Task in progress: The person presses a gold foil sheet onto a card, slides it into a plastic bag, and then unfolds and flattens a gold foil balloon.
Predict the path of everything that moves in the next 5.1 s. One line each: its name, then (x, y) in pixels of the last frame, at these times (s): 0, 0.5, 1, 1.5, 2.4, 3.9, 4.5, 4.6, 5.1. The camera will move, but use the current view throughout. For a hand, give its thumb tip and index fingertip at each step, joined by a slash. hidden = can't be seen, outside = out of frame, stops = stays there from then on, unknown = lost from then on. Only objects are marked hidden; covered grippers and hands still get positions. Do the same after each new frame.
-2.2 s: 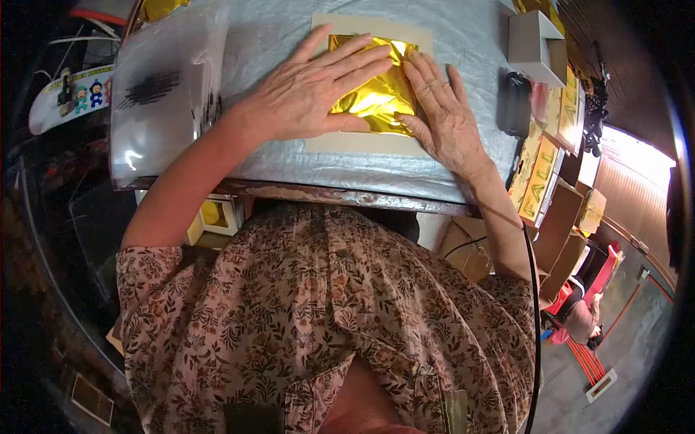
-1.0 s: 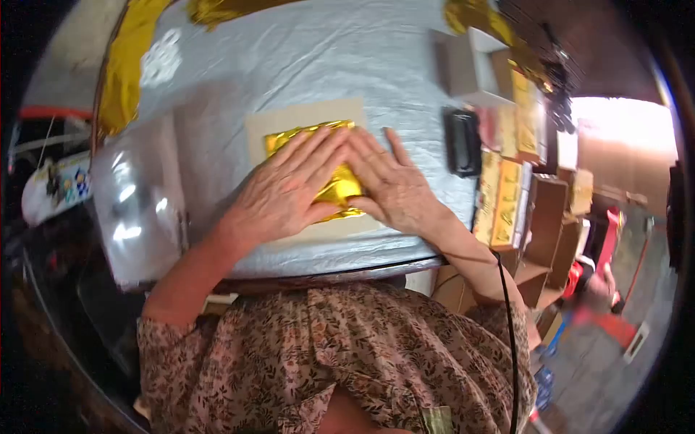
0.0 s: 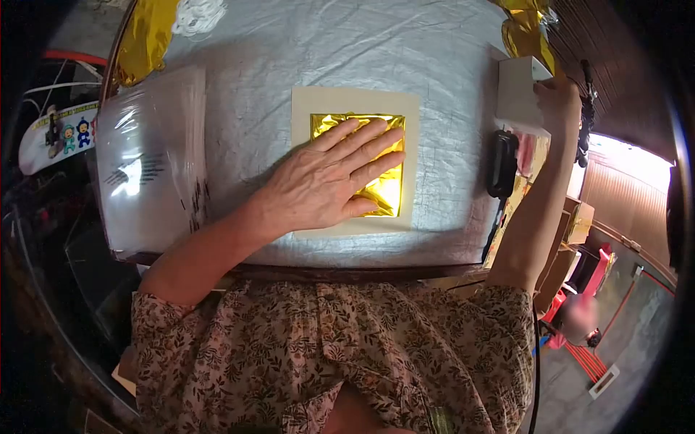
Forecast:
thin clear plastic straw: hidden (389, 82) (374, 85) (369, 92) (363, 94) (363, 88) (365, 88) (365, 90) (365, 98)
right hand: (535, 84)/(539, 86) (399, 75)/(400, 54) (384, 75)/(378, 66) (380, 79)/(373, 69) (375, 78)/(371, 73) (385, 72)/(377, 62) (385, 73)/(377, 63) (384, 75)/(376, 66) (378, 84)/(370, 77)

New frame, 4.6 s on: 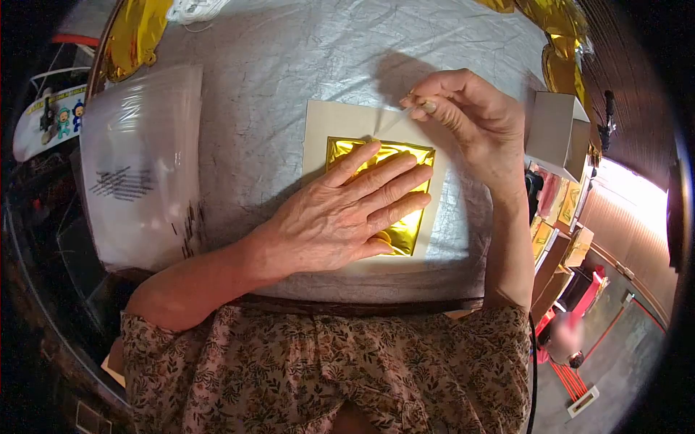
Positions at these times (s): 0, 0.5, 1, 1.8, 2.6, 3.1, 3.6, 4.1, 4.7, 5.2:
thin clear plastic straw: (399, 117) (396, 126) (403, 115) (402, 123) (400, 123) (420, 106) (437, 123) (438, 130) (439, 133) (444, 128)
right hand: (425, 102)/(416, 88) (416, 111)/(405, 100) (424, 100)/(417, 93) (422, 106)/(413, 97) (420, 108)/(411, 99) (434, 91)/(427, 82) (454, 107)/(447, 97) (453, 117)/(445, 107) (458, 116)/(451, 110) (464, 113)/(458, 105)

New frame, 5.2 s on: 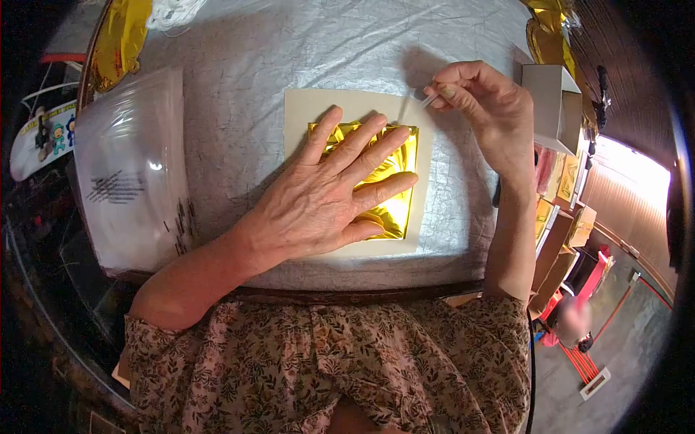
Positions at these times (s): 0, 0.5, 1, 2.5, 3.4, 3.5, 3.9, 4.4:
thin clear plastic straw: (424, 104) (420, 105) (421, 105) (380, 96) (374, 106) (390, 93) (427, 102) (417, 112)
right hand: (443, 86)/(437, 79) (433, 84)/(427, 77) (437, 83)/(431, 78) (408, 80)/(400, 68) (388, 85)/(380, 77) (405, 75)/(396, 69) (446, 86)/(439, 79) (436, 99)/(430, 91)

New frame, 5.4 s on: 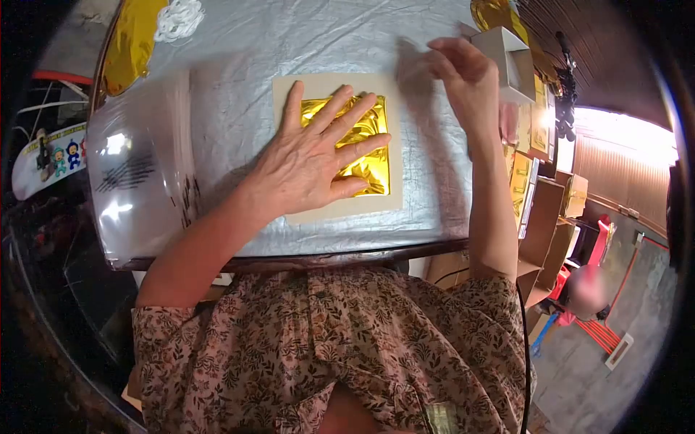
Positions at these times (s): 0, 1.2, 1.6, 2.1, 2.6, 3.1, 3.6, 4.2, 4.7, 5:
folded gold foil balloon: (345, 146) (338, 142) (360, 145) (334, 163) (336, 185) (337, 191) (337, 186) (339, 187) (345, 188) (348, 178)
left hand: (367, 183)/(388, 137) (328, 186)/(312, 94) (294, 115)/(232, 45) (267, 102)/(278, 83) (261, 162)/(273, 138) (270, 179)/(294, 165) (273, 132)/(297, 114) (300, 157)/(302, 130) (380, 253)/(366, 214) (367, 233)/(352, 224)
right hand: (431, 57)/(426, 50) (372, 141)/(390, 117) (404, 165)/(407, 170) (378, 197)/(378, 187) (393, 206)/(382, 180) (390, 215)/(370, 203) (390, 214)/(378, 206) (389, 216)/(382, 204) (392, 216)/(386, 196) (391, 205)/(388, 190)

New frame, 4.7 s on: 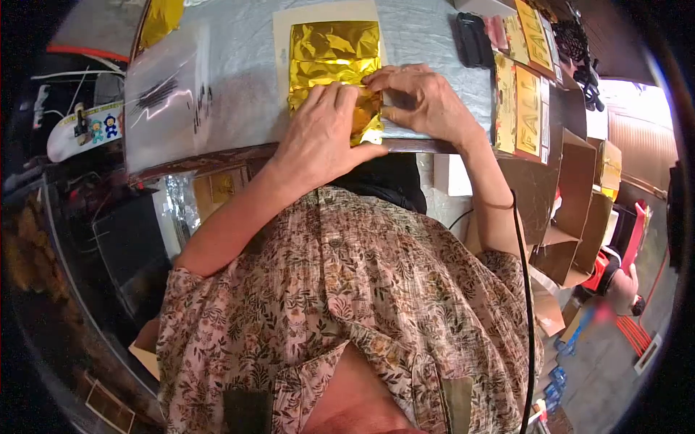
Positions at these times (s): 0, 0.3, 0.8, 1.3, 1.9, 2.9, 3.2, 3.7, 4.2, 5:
folded gold foil balloon: (336, 78) (337, 68) (336, 66) (334, 62) (334, 60) (335, 68) (337, 62) (335, 57) (320, 64) (321, 62)
left hand: (378, 145)/(357, 99) (359, 117)/(344, 109) (355, 114)/(341, 104) (348, 100)/(333, 97) (344, 101)/(331, 102) (332, 124)/(317, 123) (336, 117)/(332, 109) (336, 108)/(336, 104) (289, 125)/(288, 77) (300, 102)/(287, 107)
right hand: (388, 109)/(378, 88) (386, 100)/(380, 84) (381, 99)/(382, 91) (375, 92)/(382, 86) (373, 94)/(377, 87) (375, 110)/(357, 94) (373, 109)/(357, 94) (366, 107)/(358, 91) (366, 93)/(364, 85) (369, 87)/(371, 78)

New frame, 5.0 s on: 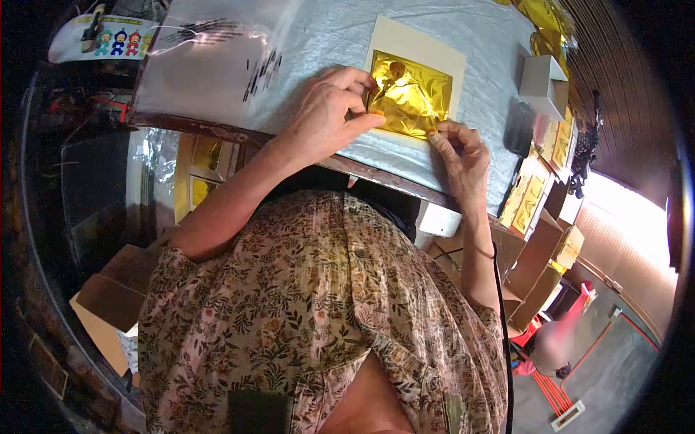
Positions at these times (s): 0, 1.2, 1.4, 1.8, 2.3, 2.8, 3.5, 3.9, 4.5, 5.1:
folded gold foil balloon: (408, 95) (411, 101) (411, 101) (415, 102) (413, 102) (414, 103) (425, 104) (425, 105) (463, 89) (479, 120)
left hand: (376, 125)/(358, 121) (398, 121)/(419, 90) (398, 120)/(419, 89) (398, 121)/(421, 90) (397, 67)/(407, 27) (419, 88)/(424, 38) (386, 129)/(401, 117) (383, 123)/(380, 123) (454, 89)/(453, 51) (467, 97)/(474, 88)
right hand: (434, 137)/(438, 129) (438, 144)/(445, 137) (439, 142)/(447, 137) (415, 146)/(421, 120) (416, 141)/(421, 120) (416, 140)/(421, 120) (412, 145)/(425, 121) (413, 145)/(424, 123) (478, 121)/(480, 118) (515, 136)/(505, 127)

